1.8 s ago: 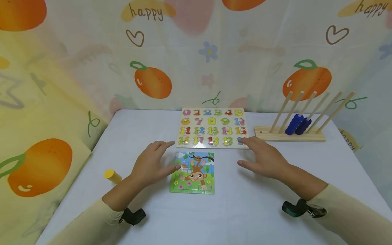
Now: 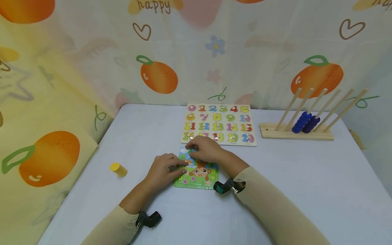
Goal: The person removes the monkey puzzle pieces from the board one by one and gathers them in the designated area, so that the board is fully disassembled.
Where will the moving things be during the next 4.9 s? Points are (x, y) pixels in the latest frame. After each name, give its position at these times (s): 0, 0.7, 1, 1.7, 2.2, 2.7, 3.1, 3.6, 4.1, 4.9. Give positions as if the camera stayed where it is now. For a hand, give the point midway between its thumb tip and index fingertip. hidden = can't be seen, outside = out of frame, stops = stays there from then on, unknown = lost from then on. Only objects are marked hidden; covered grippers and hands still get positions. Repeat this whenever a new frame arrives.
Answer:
jigsaw piece with cloud and leaves: (186, 153) (186, 153) (186, 153) (187, 153) (187, 153) (188, 152) (192, 150) (208, 152) (223, 155) (225, 155)
right hand: (184, 151) (186, 152) (186, 153) (187, 153) (184, 153) (184, 149) (188, 145) (203, 146) (218, 150) (221, 151)

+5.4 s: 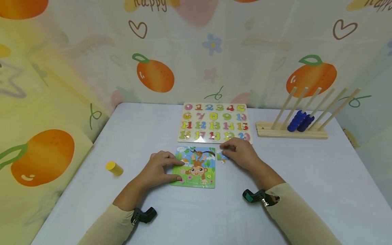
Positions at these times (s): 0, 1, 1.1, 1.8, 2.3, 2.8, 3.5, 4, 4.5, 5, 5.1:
left hand: (180, 171) (188, 167) stops
right hand: (218, 149) (206, 147) (203, 147) (186, 152) (189, 155) (190, 155) (191, 155) (191, 156) (191, 156) (189, 156) (187, 155)

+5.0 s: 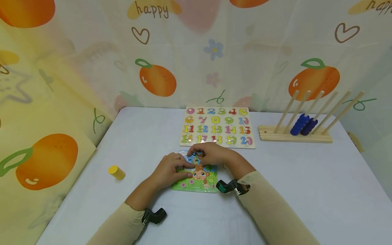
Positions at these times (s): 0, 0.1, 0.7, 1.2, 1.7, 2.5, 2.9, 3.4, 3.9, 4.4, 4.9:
jigsaw piece with monkey tail: (197, 157) (197, 157) (197, 155) (199, 152) (211, 151) (232, 156) (238, 157) (239, 158) stops
right hand: (191, 159) (189, 158) (190, 154) (192, 153) (204, 150) (227, 153) (233, 155) (233, 155) (232, 155) (233, 153) (228, 150)

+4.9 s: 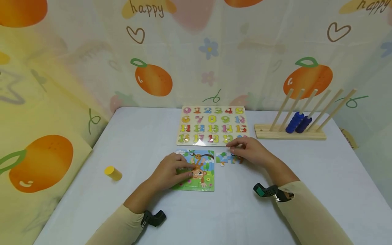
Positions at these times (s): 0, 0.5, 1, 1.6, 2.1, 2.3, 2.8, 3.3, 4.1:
right hand: (225, 149) (212, 147) (200, 153) (199, 160) (200, 162) (202, 162) (203, 162) (202, 161) (199, 154)

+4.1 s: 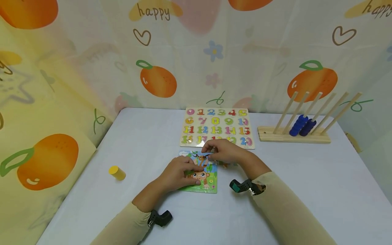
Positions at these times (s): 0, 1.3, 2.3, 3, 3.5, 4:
jigsaw piece with branch end: (207, 156) (231, 159) (261, 162) (257, 162) stops
right hand: (202, 155) (225, 154) (253, 157) stops

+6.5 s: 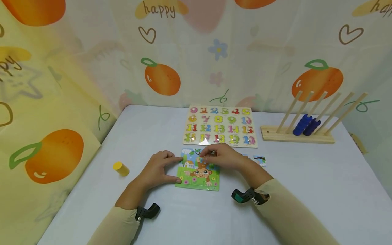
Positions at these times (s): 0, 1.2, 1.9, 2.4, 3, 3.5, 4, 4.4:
right hand: (199, 158) (185, 164) (187, 165) (187, 164) stops

